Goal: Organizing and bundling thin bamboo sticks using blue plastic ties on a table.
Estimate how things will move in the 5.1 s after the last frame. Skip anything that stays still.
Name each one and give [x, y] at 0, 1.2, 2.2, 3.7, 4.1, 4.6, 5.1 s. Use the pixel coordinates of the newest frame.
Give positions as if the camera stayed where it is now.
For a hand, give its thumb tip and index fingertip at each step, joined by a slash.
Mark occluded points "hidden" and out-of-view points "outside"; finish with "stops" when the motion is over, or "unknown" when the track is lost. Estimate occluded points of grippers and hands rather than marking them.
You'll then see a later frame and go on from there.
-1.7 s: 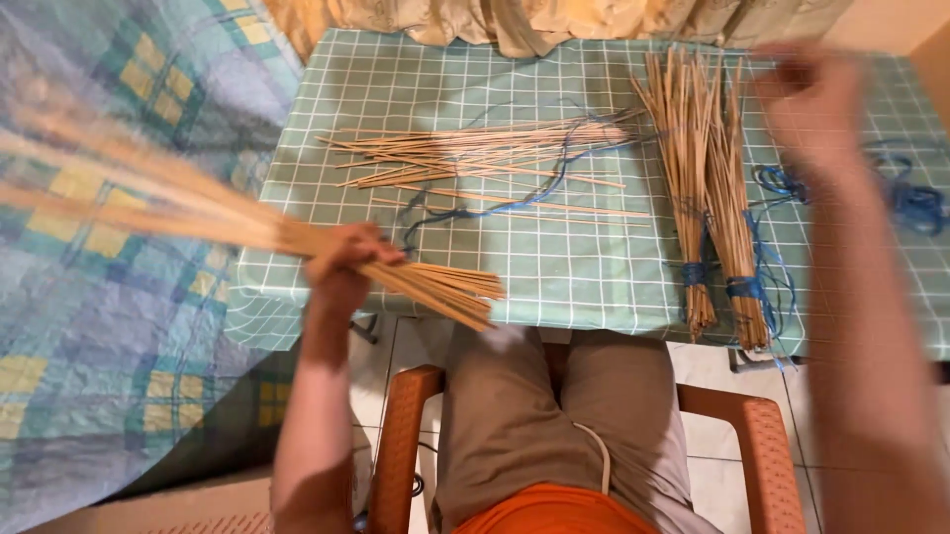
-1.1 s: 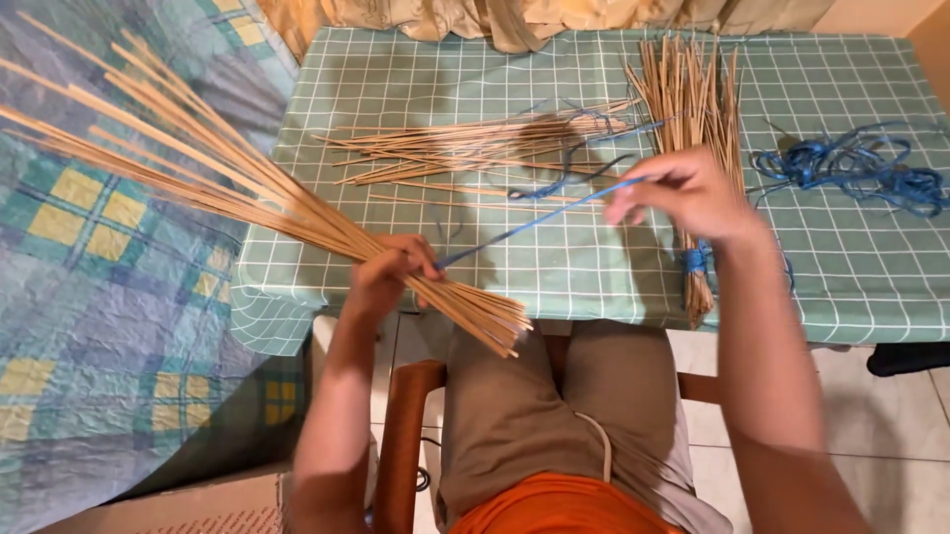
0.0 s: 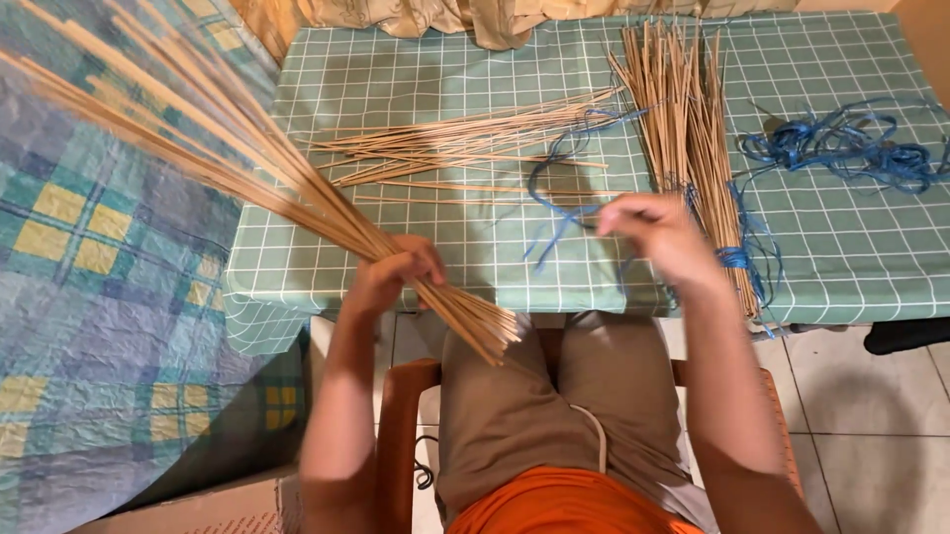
thick bundle of bamboo sticks: [282, 190] [303, 262] [428, 258] [419, 267] [407, 249] [421, 260] [386, 258]
blue plastic tie: [561, 208] [594, 180] [540, 222] [537, 238] [530, 240] [531, 243] [538, 215]
left hand: [425, 269]/[436, 280] [394, 210]/[414, 207] [529, 238]/[539, 221] [526, 280]/[536, 222] [513, 292]/[523, 206] [536, 261]/[540, 237] [510, 232]/[508, 238]
right hand: [605, 214]/[593, 212] [626, 192]/[610, 188] [539, 258]/[542, 236] [591, 233]/[560, 245] [589, 232]/[559, 244] [588, 235]/[556, 245] [581, 244]/[623, 215]

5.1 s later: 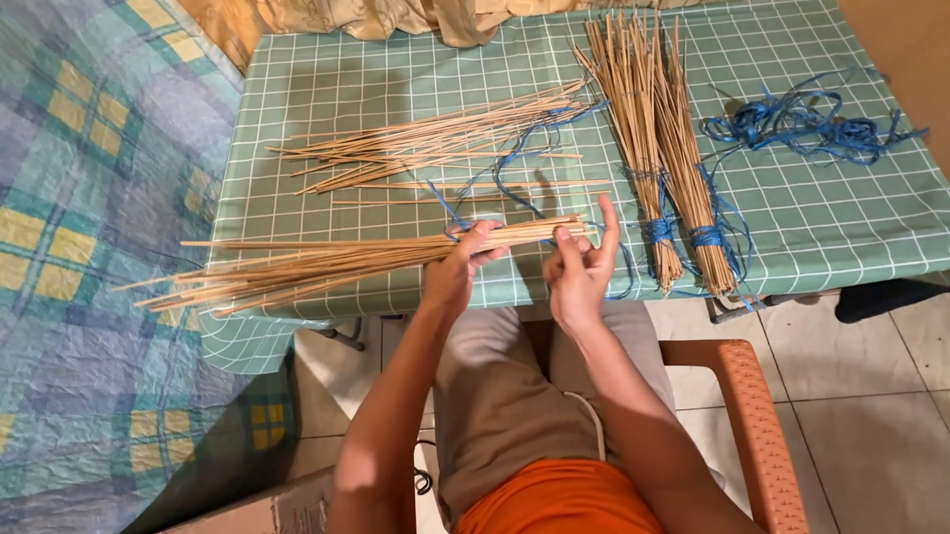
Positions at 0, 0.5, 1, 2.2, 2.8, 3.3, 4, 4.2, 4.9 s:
thick bundle of bamboo sticks: [371, 258] [367, 262] [383, 264] [410, 252] [394, 244] [471, 271] [428, 254] [381, 258] [352, 264]
blue plastic tie: [520, 205] [521, 205] [522, 231] [534, 213] [588, 229] [548, 215] [501, 224] [486, 235] [488, 226]
left hand: [494, 224]/[491, 230] [488, 227]/[484, 234] [529, 267]/[522, 223] [475, 218]/[496, 247] [418, 209]/[435, 189] [511, 247]/[532, 238] [483, 236]/[505, 223] [453, 228]/[474, 211] [436, 224]/[458, 218]
right hand: [564, 231]/[602, 199] [552, 235]/[578, 200] [570, 223]/[550, 238] [573, 234]/[568, 229] [644, 216]/[652, 205] [565, 226]/[579, 206] [528, 253]/[544, 241] [509, 263]/[508, 266] [526, 275]/[518, 278]

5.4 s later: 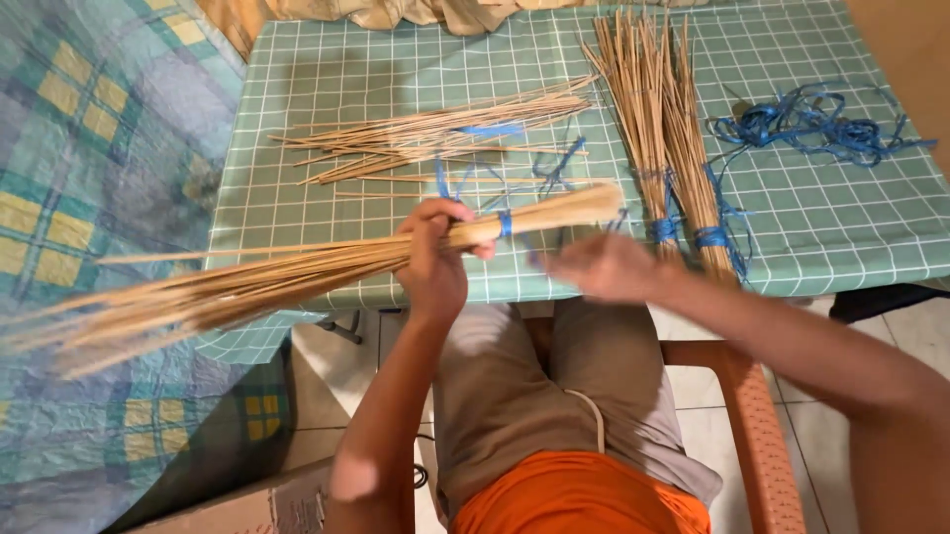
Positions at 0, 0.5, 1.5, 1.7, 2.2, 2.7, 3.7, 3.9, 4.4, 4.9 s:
thick bundle of bamboo sticks: [341, 261] [324, 228] [360, 219] [297, 198] [310, 219] [341, 227] [297, 212] [324, 231] [315, 207] [306, 216]
blue plastic tie: [505, 223] [508, 232] [494, 230] [499, 223] [486, 209] [509, 256] [508, 219] [523, 234] [525, 248] [515, 222]
left hand: [447, 216]/[471, 217] [454, 216]/[472, 225] [423, 194]/[436, 219] [457, 203]/[465, 213] [429, 194]/[435, 146] [450, 219]/[468, 211] [456, 202]/[457, 142] [456, 214]/[459, 152] [479, 222]/[488, 162] [450, 203]/[439, 138]
right hand: [558, 269]/[545, 265] [547, 282]/[551, 283] [564, 206]/[569, 212] [536, 264]/[551, 267] [542, 306]/[529, 298] [598, 173]/[591, 165] [527, 260]/[553, 277] [576, 191]/[583, 200] [559, 234]/[586, 248] [545, 294]/[537, 296]

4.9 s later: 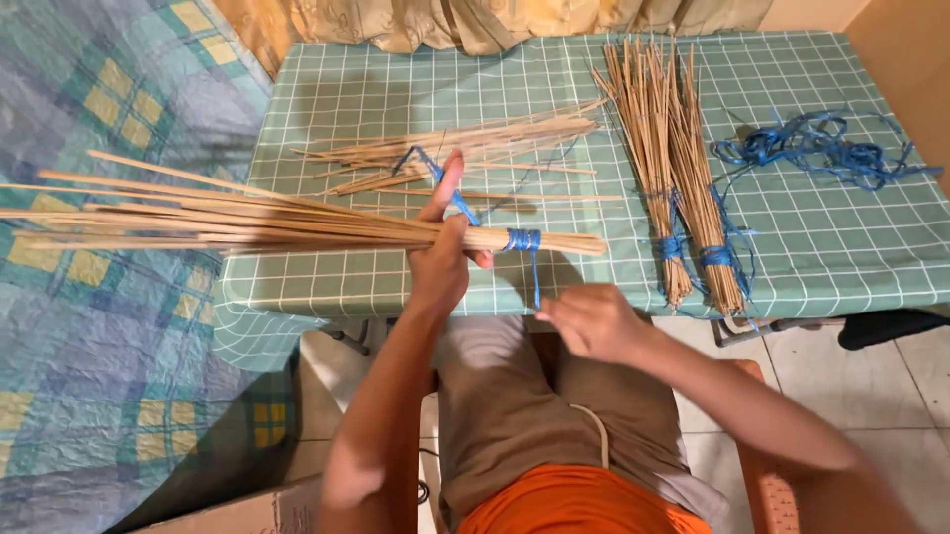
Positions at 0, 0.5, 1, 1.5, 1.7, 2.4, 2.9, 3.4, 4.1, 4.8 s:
thick bundle of bamboo sticks: [327, 228] [335, 274] [343, 260] [346, 251] [349, 239] [343, 240] [345, 264] [351, 267] [346, 253] [315, 299]
blue plastic tie: [522, 239] [537, 258] [518, 255] [520, 260] [515, 264] [513, 261] [516, 261] [518, 263] [510, 279] [526, 281]
left hand: [461, 219]/[453, 159] [488, 245]/[491, 195] [467, 247]/[473, 213] [481, 236]/[478, 214] [478, 232]/[461, 226] [492, 244]/[494, 235] [523, 266]/[519, 257] [528, 271]/[526, 261] [507, 256]/[493, 259] [538, 280]/[532, 264]
right hand: [551, 310]/[543, 311] [554, 234]/[553, 231] [529, 245]/[532, 235] [532, 250]/[529, 248] [534, 251]/[528, 248] [523, 257]/[526, 248] [523, 259]/[530, 247] [522, 263]/[527, 250] [515, 279]/[508, 271] [542, 269]/[530, 253]

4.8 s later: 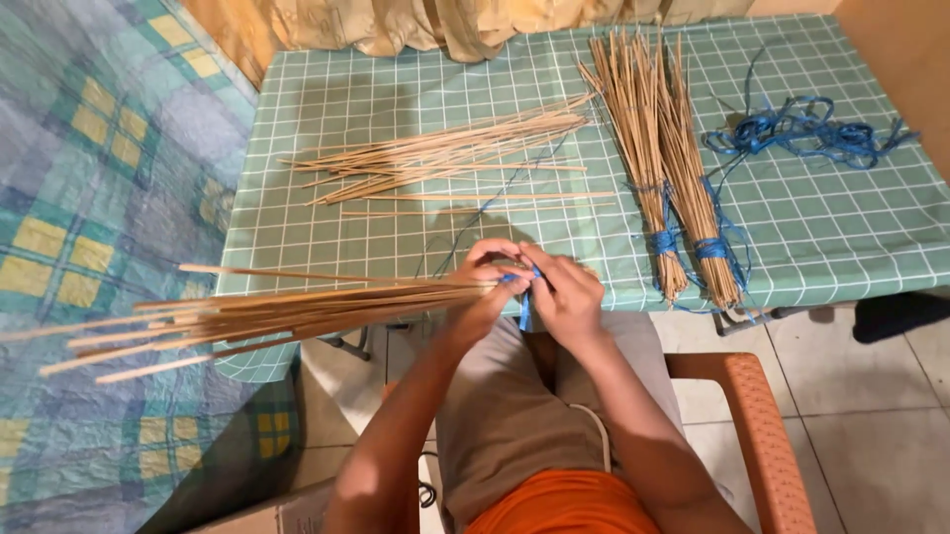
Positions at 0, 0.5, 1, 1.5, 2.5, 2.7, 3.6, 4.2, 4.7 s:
thick bundle of bamboo sticks: [304, 309] [301, 305] [322, 290] [316, 265] [375, 185] [439, 145] [618, 167] stops
blue plastic tie: [520, 280] [513, 273] [510, 261] [498, 265] [519, 300] [552, 280] [626, 191] stops
thin blue plastic strand: [520, 169] [520, 169] [520, 169] [520, 169] [520, 169] [520, 169] [520, 169] [504, 164] [498, 155]
left hand: [532, 278]/[525, 262] [519, 271]/[519, 264] [463, 240]/[483, 261] [439, 234]/[456, 249] [467, 240]/[476, 225] [461, 244]/[463, 219] [461, 240]/[464, 232] [457, 236]/[460, 230] [450, 235]/[453, 230]
right hand: [535, 266]/[522, 251] [524, 279]/[522, 259] [558, 242]/[576, 211] [554, 243]/[567, 214] [498, 301]/[484, 265] [527, 272]/[516, 241] [578, 174]/[579, 173] [551, 139]/[548, 136] [544, 139]/[541, 138]

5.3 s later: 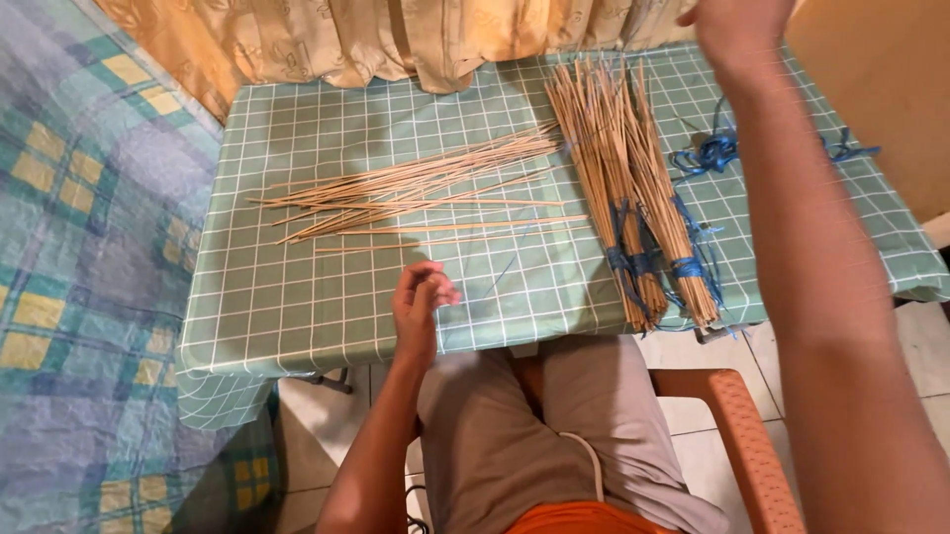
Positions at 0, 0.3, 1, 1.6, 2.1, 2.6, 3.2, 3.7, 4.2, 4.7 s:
small bunch of bamboo sticks: hidden hidden hidden [451, 225] [458, 216] [431, 272] [401, 286] [388, 293] [372, 289] [366, 288]
single bamboo stick: [423, 243] [423, 243] [423, 243] [423, 243] [423, 243] [423, 243] [423, 243] [423, 243] [423, 243] [446, 238]
left hand: [436, 278]/[441, 269] [452, 283]/[464, 264] [454, 283]/[460, 270] [447, 278]/[451, 267] [447, 281]/[456, 272] [433, 243]/[459, 245] [419, 252]/[443, 262] [416, 252]/[439, 264] [405, 253]/[434, 265] [414, 251]/[439, 247]
right hand: outside outside/[756, 7] [744, 151]/[774, 99] [493, 228]/[489, 204] [513, 226]/[507, 216] [493, 265]/[475, 262] [566, 247]/[597, 213] [538, 267]/[562, 223] [548, 251]/[535, 228] [532, 234]/[530, 235]

